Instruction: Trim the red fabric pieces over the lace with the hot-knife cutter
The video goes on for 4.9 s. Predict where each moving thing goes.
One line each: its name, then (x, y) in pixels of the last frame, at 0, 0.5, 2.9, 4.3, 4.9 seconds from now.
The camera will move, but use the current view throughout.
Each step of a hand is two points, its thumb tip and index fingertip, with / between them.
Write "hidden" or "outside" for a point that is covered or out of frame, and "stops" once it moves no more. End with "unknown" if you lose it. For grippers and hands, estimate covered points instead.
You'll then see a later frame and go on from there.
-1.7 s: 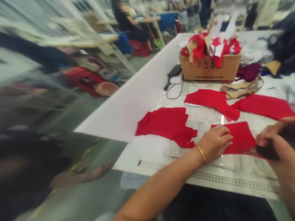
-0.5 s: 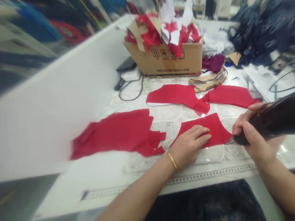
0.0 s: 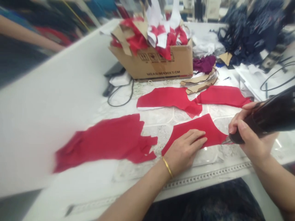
black hot-knife cutter: (266, 118) (291, 114) hidden outside outside
red fabric panel: (195, 134) (192, 137) (164, 144) (106, 141) (106, 136)
left hand: (199, 144)/(209, 141) (227, 163)/(229, 144) (136, 138)/(135, 132) (147, 133)/(153, 124) (200, 103)/(199, 107)
right hand: (233, 121)/(244, 109) (248, 119)/(261, 108) (200, 134)/(206, 136) (223, 112)/(219, 104) (224, 112)/(220, 107)

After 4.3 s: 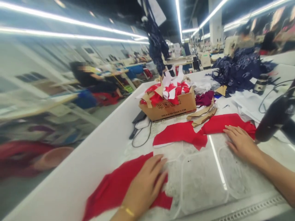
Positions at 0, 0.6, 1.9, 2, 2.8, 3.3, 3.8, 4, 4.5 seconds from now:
red fabric panel: (225, 124) (225, 124) (225, 124) (225, 124) (225, 124) (224, 123) (217, 142) (214, 174) (214, 170)
left hand: (162, 171)/(166, 161) (205, 133)/(205, 136) (205, 132)/(206, 134) (205, 131)/(206, 134) (215, 136)/(210, 129) (208, 129)/(210, 131) (201, 146)/(200, 152) (195, 169)/(185, 175) (201, 181)/(207, 173)
right hand: (227, 139)/(223, 131) (228, 138)/(224, 134) (226, 143)/(220, 137) (226, 144)/(218, 137) (225, 140)/(220, 131) (224, 140)/(219, 132) (226, 141)/(223, 143) (233, 159)/(229, 160) (225, 157)/(222, 157)

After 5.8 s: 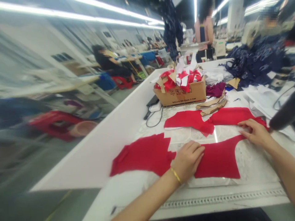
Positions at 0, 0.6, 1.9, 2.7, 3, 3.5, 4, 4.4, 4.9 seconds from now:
black hot-knife cutter: (285, 115) (285, 115) (285, 115) (285, 115) (285, 115) (280, 107) (279, 106) (279, 105) (292, 109)
sheer red mesh piece: (188, 121) (188, 121) (211, 174) (215, 159) (219, 158) (208, 154) stops
left hand: (202, 151)/(205, 150) (206, 140)/(206, 143) (196, 157)/(194, 161) (203, 142)/(200, 146) (216, 152)/(216, 143) (252, 168)/(246, 142) (250, 164)/(244, 141) (250, 165)/(244, 141) (245, 163)/(240, 140)
right hand: (240, 130)/(237, 125) (222, 140)/(215, 132) (248, 150)/(247, 151) (249, 135)/(249, 134) (273, 123)/(264, 113) (252, 114)/(258, 114) unknown

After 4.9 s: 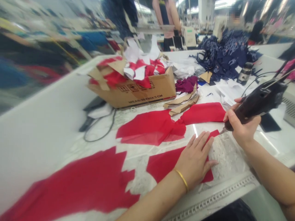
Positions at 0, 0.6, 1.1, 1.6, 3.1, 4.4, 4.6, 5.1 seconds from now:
black hot-knife cutter: (254, 104) (246, 146) (244, 151) (244, 150) (191, 170) (220, 167) (226, 166) (219, 156)
red fabric panel: (177, 163) (183, 163) (183, 165) (187, 165) (155, 186) (172, 178) (174, 177) (171, 180)
sheer red mesh piece: (177, 163) (184, 161) (185, 163) (190, 161) (175, 169) (185, 166) (187, 166) (185, 168)
left hand: (218, 164)/(213, 139) (210, 205)/(206, 166) (210, 201)/(205, 166) (181, 183)/(191, 164) (148, 184)/(162, 176) (147, 184)/(161, 176) (147, 184)/(162, 176) (138, 200)/(158, 185)
right hand: (227, 110)/(232, 105) (208, 167)/(212, 148) (205, 174)/(212, 150) (213, 162)/(217, 144) (146, 193)/(151, 176) (183, 182)/(191, 172) (191, 179)/(199, 168) (186, 167)/(193, 154)

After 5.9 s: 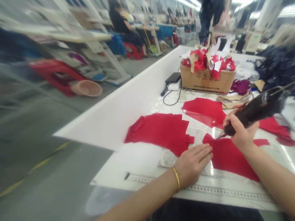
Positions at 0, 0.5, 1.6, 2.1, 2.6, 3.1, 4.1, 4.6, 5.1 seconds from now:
black hot-knife cutter: (254, 110) (263, 114) (259, 116) (257, 115) (238, 109) (236, 114) (240, 111) (236, 108) (238, 111)
left hand: (200, 159)/(214, 155) (200, 159)/(214, 155) (209, 139)/(208, 142) (213, 161)/(218, 149) (213, 164)/(222, 148) (214, 167)/(216, 149) (217, 171)/(217, 151) (220, 174)/(217, 152) (221, 178)/(218, 155)
right hand: (230, 114)/(236, 108) (234, 116)/(240, 110) (234, 117)/(238, 113) (231, 116)/(234, 111) (224, 112)/(228, 108) (219, 113)/(221, 108) (218, 113)/(221, 109) (214, 110)/(216, 108) (214, 114)/(219, 109)

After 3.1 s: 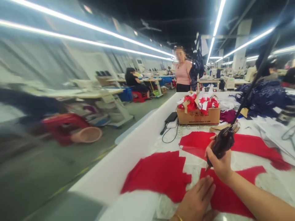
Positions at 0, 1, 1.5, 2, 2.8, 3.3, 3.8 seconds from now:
black hot-knife cutter: (221, 145) (223, 142) (220, 140) (221, 143) (229, 149) (230, 155) (232, 161)
red fabric panel: (228, 193) (231, 194) (231, 191) (230, 191) (227, 192) (224, 193) (220, 193)
sheer red mesh piece: (228, 193) (231, 194) (231, 191) (230, 191) (227, 192) (224, 193) (220, 193)
left hand: (217, 211)/(216, 184) (220, 215)/(217, 187) (223, 218)/(217, 188) outside/(218, 192) (207, 197)/(210, 189) (198, 193)/(208, 174) (198, 193)/(208, 174)
right hand: (207, 146)/(209, 141) (206, 146)/(209, 143) (204, 145)/(206, 141) (203, 148)/(207, 143) (207, 157)/(212, 149) (208, 162)/(213, 156) (210, 168)/(214, 159)

